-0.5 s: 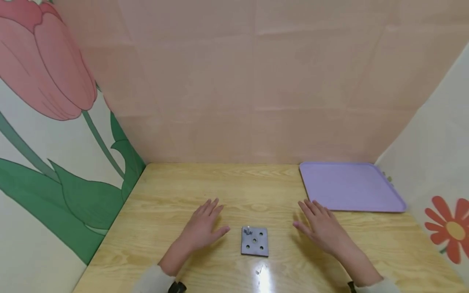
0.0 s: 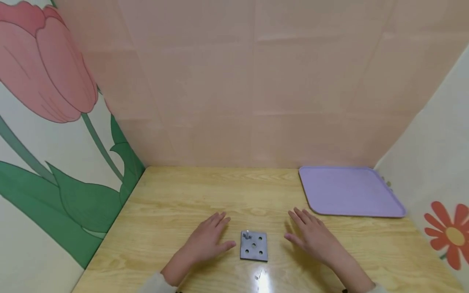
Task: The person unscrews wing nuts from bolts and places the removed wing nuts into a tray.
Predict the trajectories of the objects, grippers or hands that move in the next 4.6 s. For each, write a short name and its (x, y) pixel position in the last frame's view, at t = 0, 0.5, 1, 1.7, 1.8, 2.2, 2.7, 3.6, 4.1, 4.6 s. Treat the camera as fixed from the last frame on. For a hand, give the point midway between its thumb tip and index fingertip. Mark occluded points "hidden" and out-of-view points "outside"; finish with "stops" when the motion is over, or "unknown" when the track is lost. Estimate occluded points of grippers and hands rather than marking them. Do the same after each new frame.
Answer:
left hand: (240, 230) (246, 235) (250, 240) (254, 243) unknown
right hand: (297, 223) (288, 230) (280, 234) (270, 242) (269, 243) (268, 247) (268, 248) (268, 245) stops

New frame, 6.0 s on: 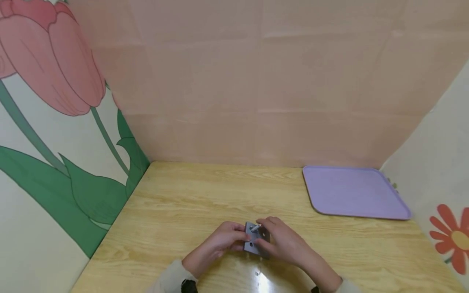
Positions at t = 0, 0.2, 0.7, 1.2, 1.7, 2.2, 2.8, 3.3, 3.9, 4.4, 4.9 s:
right hand: (265, 232) (263, 232) (264, 234) (262, 232) (262, 232) (260, 233) (260, 231) (261, 232) (261, 223) (265, 228) (266, 231)

